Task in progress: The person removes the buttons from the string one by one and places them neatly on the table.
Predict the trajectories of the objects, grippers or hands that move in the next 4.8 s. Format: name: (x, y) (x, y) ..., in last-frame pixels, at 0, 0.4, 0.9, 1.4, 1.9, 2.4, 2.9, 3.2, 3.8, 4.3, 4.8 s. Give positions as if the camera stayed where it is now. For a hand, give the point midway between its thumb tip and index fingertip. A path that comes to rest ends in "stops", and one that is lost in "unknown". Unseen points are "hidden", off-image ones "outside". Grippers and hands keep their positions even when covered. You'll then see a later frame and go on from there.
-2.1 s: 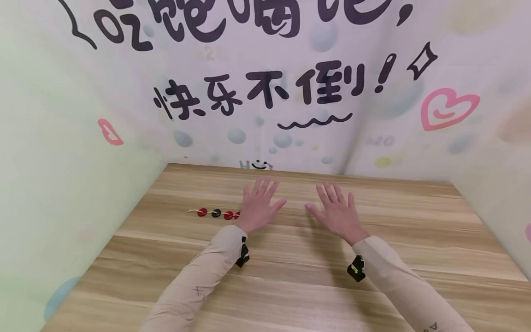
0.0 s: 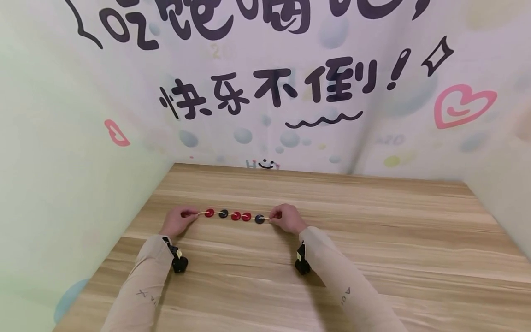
yellow string: (231, 215) (233, 216) (249, 219) (273, 222) (296, 224) (307, 225) (307, 226) (309, 227) (291, 227) stops
red button: (209, 213) (210, 213) (222, 214) (241, 218) (264, 221) (275, 222) (276, 223) (276, 223) (276, 222) (278, 221) (281, 218)
dark navy button: (223, 214) (224, 214) (236, 216) (258, 220) (281, 222) (294, 223) stops
red button: (236, 216) (237, 216) (249, 218) (272, 220) (296, 223) (307, 224) stops
red button: (246, 217) (248, 216) (261, 218) (284, 221) (309, 223) (320, 224) stops
dark navy button: (260, 219) (262, 219) (274, 220) (299, 223) (324, 224) (335, 225) stops
left hand: (197, 214) (198, 215) (208, 214) (227, 216) (249, 221) (262, 223) (265, 221) (270, 222) (271, 223) (275, 217) (276, 214)
right hand: (269, 220) (272, 220) (285, 221) (309, 221) (335, 223) (347, 225) (344, 221) (329, 217) (292, 219) (284, 222) (283, 220)

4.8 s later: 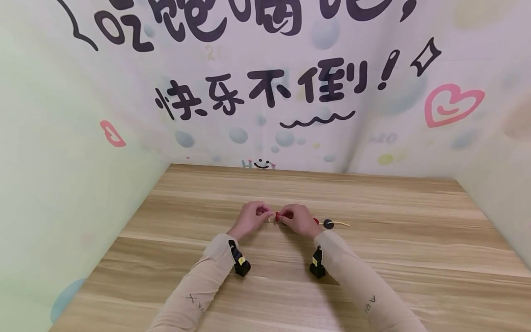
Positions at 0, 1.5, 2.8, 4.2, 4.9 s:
red button: (276, 217) (282, 213) (250, 210) hidden (241, 216)
left hand: (271, 213) (284, 214) (253, 211) (267, 211) (283, 213)
right hand: (278, 218) (282, 213) (290, 213) stops

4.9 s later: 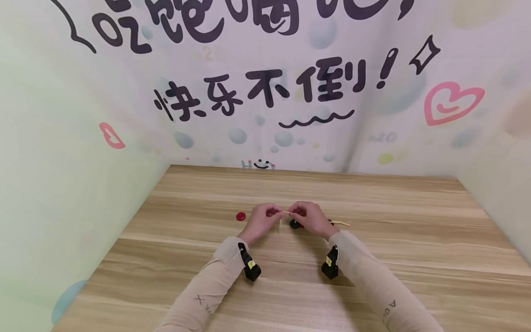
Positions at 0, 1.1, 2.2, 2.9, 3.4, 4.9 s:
left hand: (283, 213) (290, 202) (289, 219) (290, 216) stops
right hand: (288, 214) (292, 218) (295, 217) (296, 223) (298, 228) (299, 224)

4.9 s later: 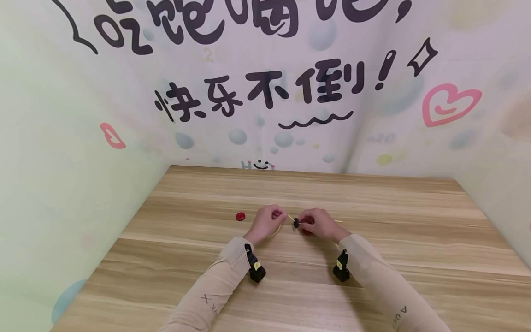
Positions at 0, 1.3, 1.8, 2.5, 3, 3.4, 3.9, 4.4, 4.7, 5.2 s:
dark navy button: (296, 223) (295, 219) (290, 218) (272, 214) (261, 211) (250, 208) (236, 210) (231, 214) stops
left hand: (285, 215) (297, 219) (292, 218) (275, 214) (263, 213) (252, 210) (238, 210) (233, 215) stops

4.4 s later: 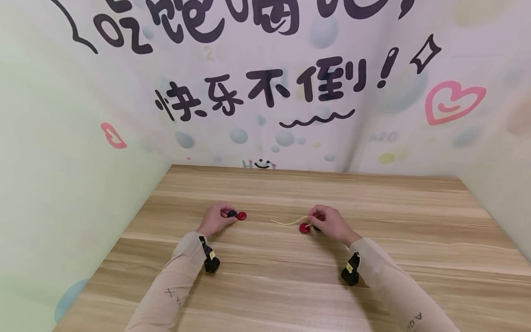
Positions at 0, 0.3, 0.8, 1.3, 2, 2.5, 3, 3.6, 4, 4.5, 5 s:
dark navy button: (317, 228) (317, 228) (317, 228) hidden hidden hidden (309, 232) (309, 233) (308, 235) (307, 237) (306, 239)
left hand: (234, 214) (234, 214) (235, 212) (266, 209) (290, 221) (288, 218) (294, 220) (291, 221) stops
right hand: (307, 218) (307, 218) (307, 219) (299, 221) (294, 219) (296, 223) (295, 220) (295, 224) (294, 230) stops

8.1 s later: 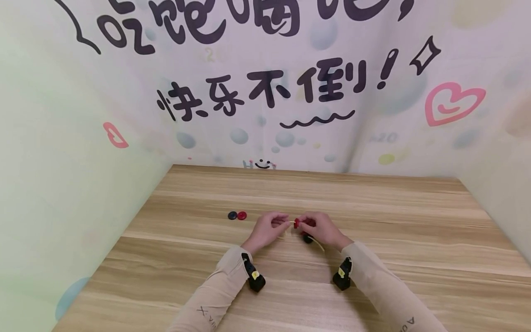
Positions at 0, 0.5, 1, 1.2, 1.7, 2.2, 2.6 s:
red button: (296, 223) (293, 223) (285, 218) (280, 216) (270, 214) (258, 213) (249, 213)
left hand: (289, 219) (296, 223) (287, 220) (281, 217) (271, 216) (259, 216) (250, 216)
right hand: (296, 225) (294, 223) (299, 222) (300, 222) (306, 222) stops

